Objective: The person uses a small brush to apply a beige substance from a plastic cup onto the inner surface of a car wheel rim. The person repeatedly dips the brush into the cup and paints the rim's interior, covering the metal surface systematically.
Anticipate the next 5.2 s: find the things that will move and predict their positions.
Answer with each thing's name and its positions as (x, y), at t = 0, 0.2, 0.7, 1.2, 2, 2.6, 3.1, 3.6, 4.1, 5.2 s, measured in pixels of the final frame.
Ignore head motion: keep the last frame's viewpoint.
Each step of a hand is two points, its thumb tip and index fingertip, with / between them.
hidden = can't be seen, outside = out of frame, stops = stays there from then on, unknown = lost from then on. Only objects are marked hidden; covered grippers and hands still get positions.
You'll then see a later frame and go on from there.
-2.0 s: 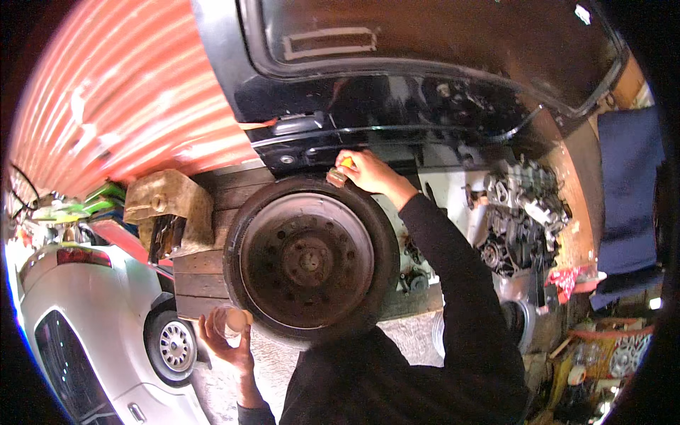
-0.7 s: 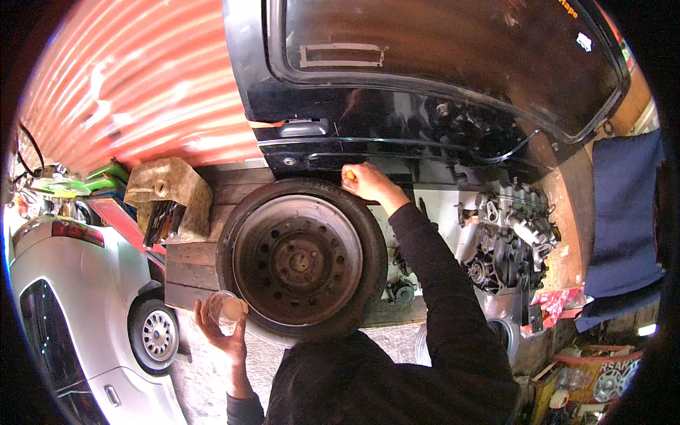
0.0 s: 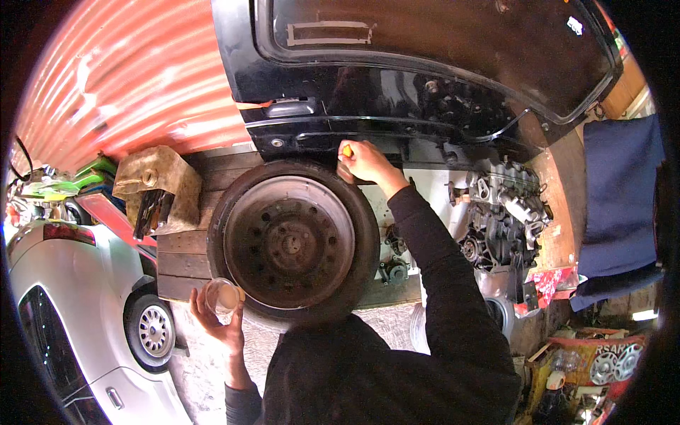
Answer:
clear plastic cup of beige liquid: (222, 297) (223, 296) (225, 300) (232, 301) (229, 302) (223, 301) (219, 300) (226, 298) (232, 300) (238, 298)
small orange-handled paintbrush: (346, 160) (347, 167) (361, 175) (341, 161) (341, 156) (342, 150) (304, 150) (342, 162) (367, 173) (374, 171)
left hand: (240, 303)/(192, 288) (242, 301)/(193, 286) (243, 305)/(193, 292) (250, 307)/(199, 293) (247, 306)/(198, 294) (242, 306)/(193, 293) (238, 305)/(189, 292) (246, 305)/(196, 289) (250, 306)/(202, 289) (255, 304)/(206, 287)
right hand: (339, 159)/(343, 158) (344, 165)/(345, 162) (353, 170)/(355, 168) (338, 158)/(340, 155) (334, 145)/(341, 140) (331, 136)/(338, 132) (300, 144)/(304, 145) (333, 156)/(337, 153) (360, 162)/(363, 160) (372, 170)/(375, 168)

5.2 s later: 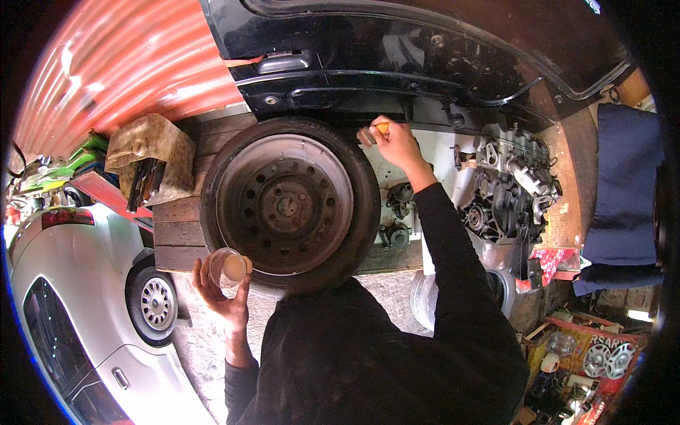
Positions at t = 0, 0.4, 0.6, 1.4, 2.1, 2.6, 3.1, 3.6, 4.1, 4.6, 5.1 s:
small orange-handled paintbrush: (374, 132) (375, 145) (369, 151) (359, 134) (364, 147) (345, 132) (337, 127) (349, 144) (350, 148) (362, 143) (376, 169)
left hand: (246, 275)/(195, 259) (246, 274)/(197, 258) (248, 273)/(198, 256) (244, 275)/(193, 261) (246, 273)/(195, 259) (245, 278)/(193, 267) (247, 277)/(197, 266) (250, 274)/(200, 258) (246, 278)/(197, 263) (238, 285)/(189, 273) (240, 283)/(191, 268)
right hand: (372, 130)/(375, 129) (374, 134)/(380, 135) (364, 138)/(370, 137) (358, 130)/(360, 130) (358, 137)/(362, 134) (338, 124)/(342, 123) (335, 121)/(338, 120) (349, 143)/(347, 140) (346, 145)/(350, 141) (361, 145)/(363, 143) (374, 166)/(379, 165)

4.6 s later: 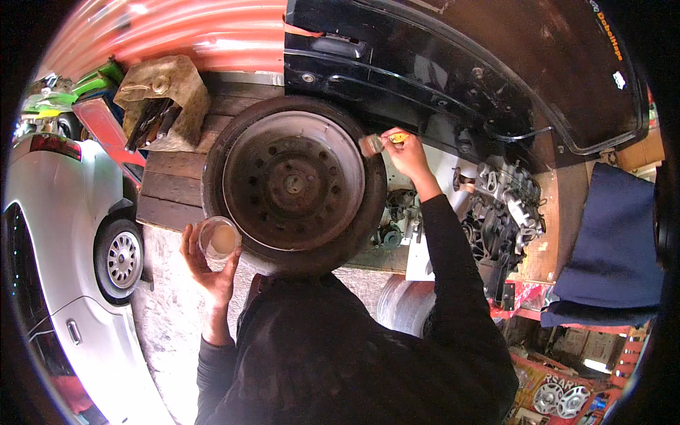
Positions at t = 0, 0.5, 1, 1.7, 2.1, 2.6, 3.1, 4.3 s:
clear plastic cup of beige liquid: (219, 238) (223, 237) (224, 236) (230, 233) (233, 229) (234, 226) (231, 225) (229, 230)
small orange-handled paintbrush: (382, 141) (389, 168) (383, 175) (396, 172) (401, 174) (403, 178) (396, 196) (402, 196)
left hand: (238, 248)/(186, 225) (239, 248)/(190, 220) (242, 248)/(193, 219) (247, 246)/(199, 213) (249, 242)/(203, 209) (252, 239)/(206, 205) (247, 240)/(202, 205) (245, 245)/(200, 211)
right hand: (382, 142)/(383, 142) (388, 165)/(392, 165) (384, 168)/(385, 170) (399, 163)/(400, 162) (401, 173)/(400, 169) (401, 188)/(397, 179) (399, 199)/(394, 193) (398, 189)/(397, 187)

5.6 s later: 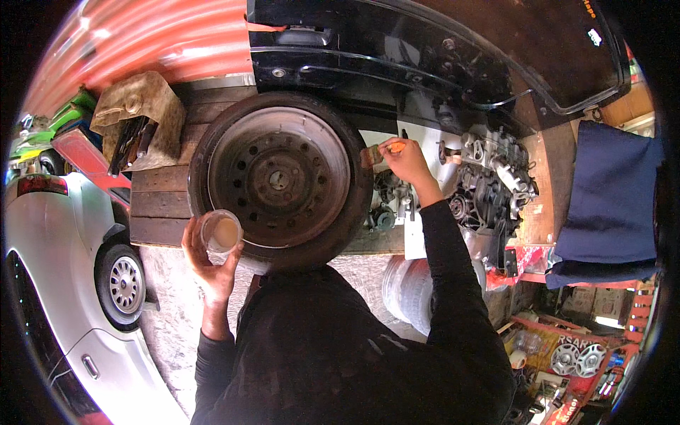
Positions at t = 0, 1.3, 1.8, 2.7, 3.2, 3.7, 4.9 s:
clear plastic cup of beige liquid: (221, 232) (223, 234) (206, 248) (208, 237) (221, 226) (219, 226) (224, 223)
small orange-handled paintbrush: (382, 151) (376, 154) (369, 129) (373, 154) (379, 165) (380, 174) (374, 194)
left hand: (239, 245)/(190, 218) (241, 246)/(193, 220) (227, 257)/(175, 240) (227, 248)/(178, 229) (238, 239)/(194, 210) (238, 238)/(192, 210) (242, 236)/(197, 205)
right hand: (383, 149)/(383, 147) (374, 149)/(376, 148) (367, 124)/(368, 121) (371, 152)/(372, 150) (373, 173)/(375, 166) (375, 178)/(378, 174) (372, 195)/(374, 193)

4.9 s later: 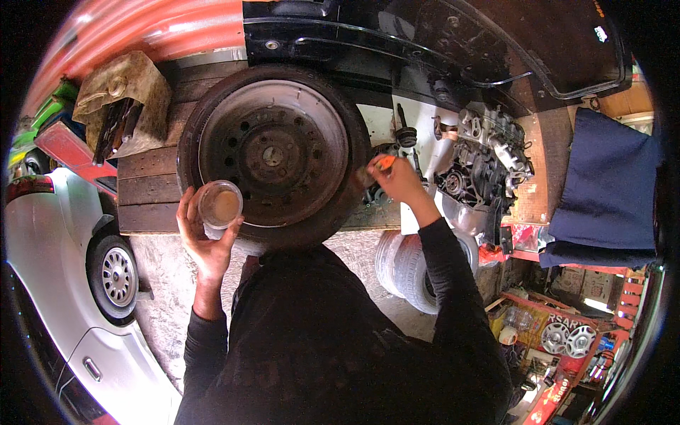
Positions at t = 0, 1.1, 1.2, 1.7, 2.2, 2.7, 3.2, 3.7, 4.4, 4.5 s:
clear plastic cup of beige liquid: (220, 204) (209, 202) (207, 196) (216, 200) (232, 206) (243, 221) (244, 226) (222, 231) (203, 230) (198, 231)
small orange-handled paintbrush: (374, 169) (363, 197) (363, 191) (372, 194) (384, 176) (401, 146) (368, 147) (371, 155) (355, 197) (352, 184)
left hand: (239, 217)/(190, 187) (228, 215)/(179, 183) (226, 211)/(176, 179) (235, 213)/(186, 179) (251, 218)/(196, 188) (260, 229)/(204, 211) (265, 230)/(203, 218) (242, 237)/(181, 224) (224, 241)/(166, 222) (220, 241)/(162, 220)
right hand: (371, 170)/(373, 168) (361, 195)/(365, 198) (359, 189)/(364, 192) (369, 195)/(373, 189) (379, 187)/(379, 180) (398, 152)/(398, 147) (366, 144)/(370, 145) (370, 150)/(375, 154) (353, 191)/(358, 194) (354, 172)/(356, 176)

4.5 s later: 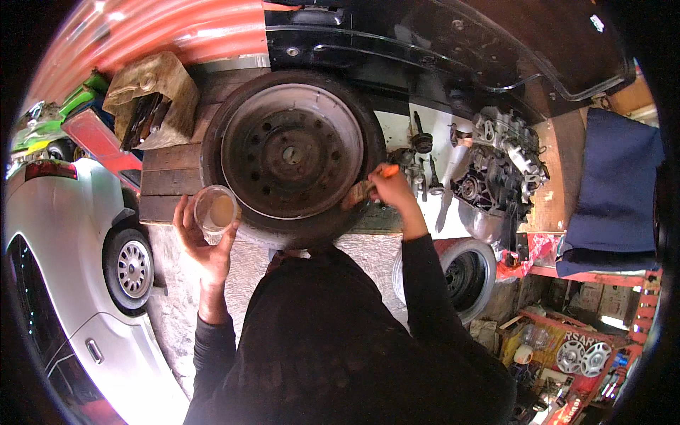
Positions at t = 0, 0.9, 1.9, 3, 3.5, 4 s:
clear plastic cup of beige liquid: (216, 209) (211, 219) (210, 224) (215, 220) (209, 223) (202, 223)
small orange-handled paintbrush: (370, 186) (384, 198) (389, 183) (316, 243) (354, 235) (403, 209)
left hand: (235, 221)/(182, 194) (232, 231)/(179, 206) (229, 235)/(178, 210) (233, 231)/(183, 206) (228, 233)/(178, 210) (222, 232)/(170, 210)
right hand: (371, 174)/(373, 178) (381, 193)/(385, 197) (387, 180)/(390, 186) (317, 243)/(320, 239) (351, 234)/(350, 223) (401, 209)/(402, 207)

